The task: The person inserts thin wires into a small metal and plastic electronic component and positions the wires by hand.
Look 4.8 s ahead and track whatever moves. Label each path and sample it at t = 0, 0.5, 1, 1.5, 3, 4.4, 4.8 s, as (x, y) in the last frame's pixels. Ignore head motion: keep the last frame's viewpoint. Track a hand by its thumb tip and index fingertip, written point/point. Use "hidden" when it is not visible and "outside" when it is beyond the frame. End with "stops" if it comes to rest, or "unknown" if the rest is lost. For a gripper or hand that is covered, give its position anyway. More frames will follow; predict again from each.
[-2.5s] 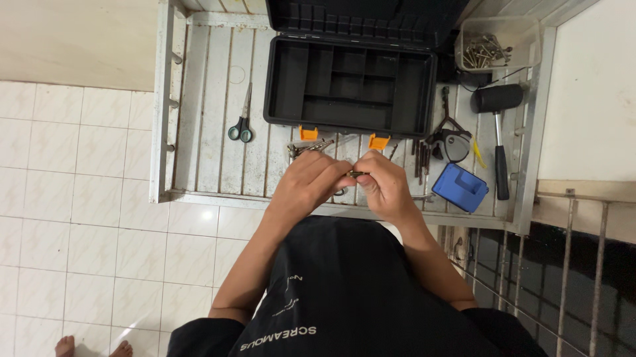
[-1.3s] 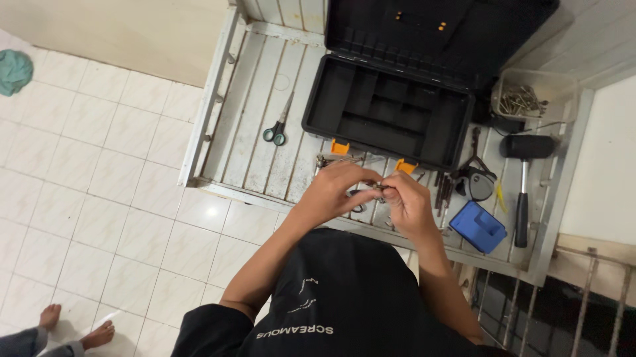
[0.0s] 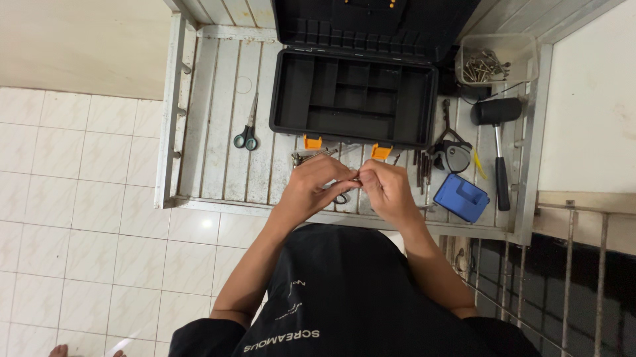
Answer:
right hand: (361, 171)/(361, 183) (359, 168)/(363, 183) (359, 169)/(362, 183) (357, 179)/(358, 172) (354, 177)/(355, 190) (359, 173)/(354, 174) (358, 172)/(362, 165)

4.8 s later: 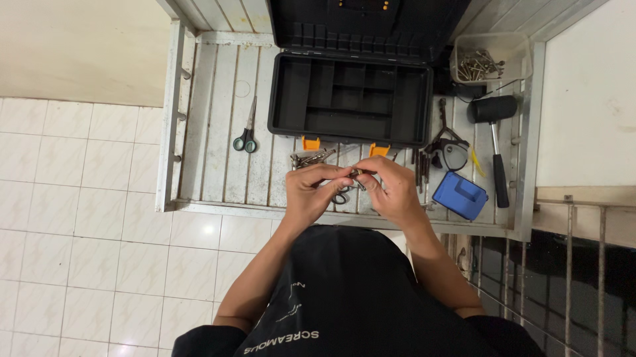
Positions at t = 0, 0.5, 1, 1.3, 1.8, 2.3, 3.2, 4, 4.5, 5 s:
left hand: (350, 180)/(349, 169) (350, 183)/(350, 172) (358, 192)/(344, 186) (356, 182)/(348, 185) (359, 185)/(349, 181) (362, 193)/(345, 186) (359, 190)/(354, 172) (346, 185)/(348, 171) (352, 183)/(350, 171) (357, 184)/(350, 180)
right hand: (354, 173)/(358, 166) (353, 182)/(358, 174) (354, 184)/(353, 187) (352, 185)/(356, 181) (355, 182)/(363, 186) (364, 176)/(364, 195) (362, 178)/(366, 187) (359, 177)/(359, 184) (354, 179)/(361, 175) (358, 175)/(363, 180)

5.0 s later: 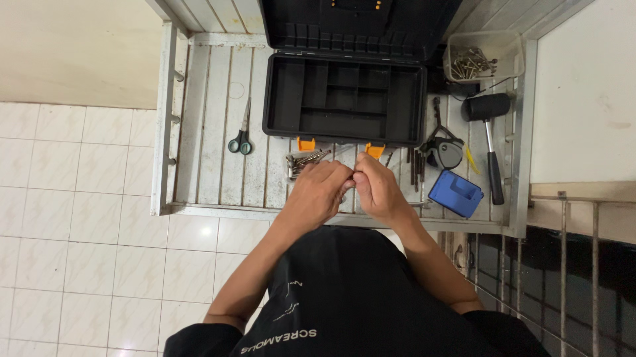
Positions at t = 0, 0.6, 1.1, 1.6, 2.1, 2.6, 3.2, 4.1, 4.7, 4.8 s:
right hand: (355, 173)/(360, 179) (352, 174)/(361, 185) (352, 168)/(359, 178) (355, 175)/(358, 178) (358, 171)/(361, 176) (356, 175)/(359, 180) (353, 186)/(355, 177) (357, 190)/(357, 168) (360, 187)/(357, 167) (355, 181)/(352, 169)

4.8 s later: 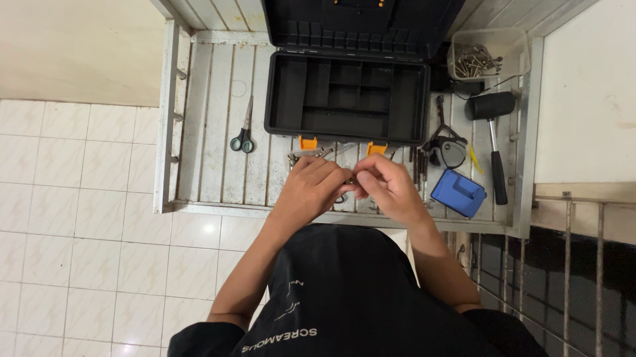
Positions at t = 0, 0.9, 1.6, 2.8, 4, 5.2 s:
left hand: (354, 189)/(347, 177) (354, 190)/(341, 183) (339, 178)/(337, 164) (344, 188)/(340, 177) (357, 196)/(353, 183) (350, 187)/(349, 174)
right hand: (357, 180)/(354, 168) (360, 176)/(361, 178) (363, 180)/(368, 174) (372, 201)/(376, 191) (364, 179)/(365, 179) (356, 183)/(361, 185)

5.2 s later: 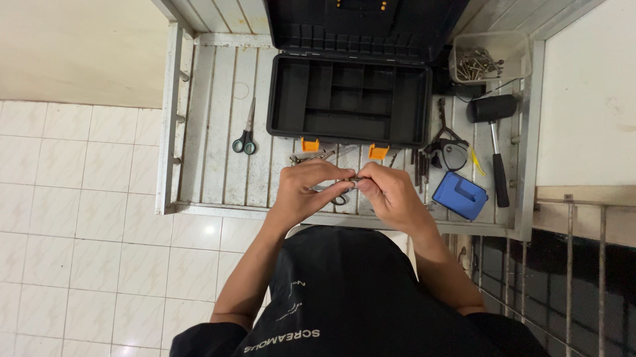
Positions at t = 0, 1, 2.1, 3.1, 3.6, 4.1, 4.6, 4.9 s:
left hand: (350, 186)/(349, 174) (348, 183)/(348, 171) (346, 185)/(347, 172) (348, 182)/(346, 165) (349, 181)/(339, 178) (338, 183)/(341, 172) (346, 186)/(344, 173) (347, 184)/(344, 171)
right hand: (356, 182)/(361, 184) (359, 172)/(360, 181) (351, 181)/(353, 176) (357, 169)/(359, 181) (353, 169)/(352, 183) (351, 164)/(352, 185) (351, 172)/(356, 181) (348, 172)/(358, 184)

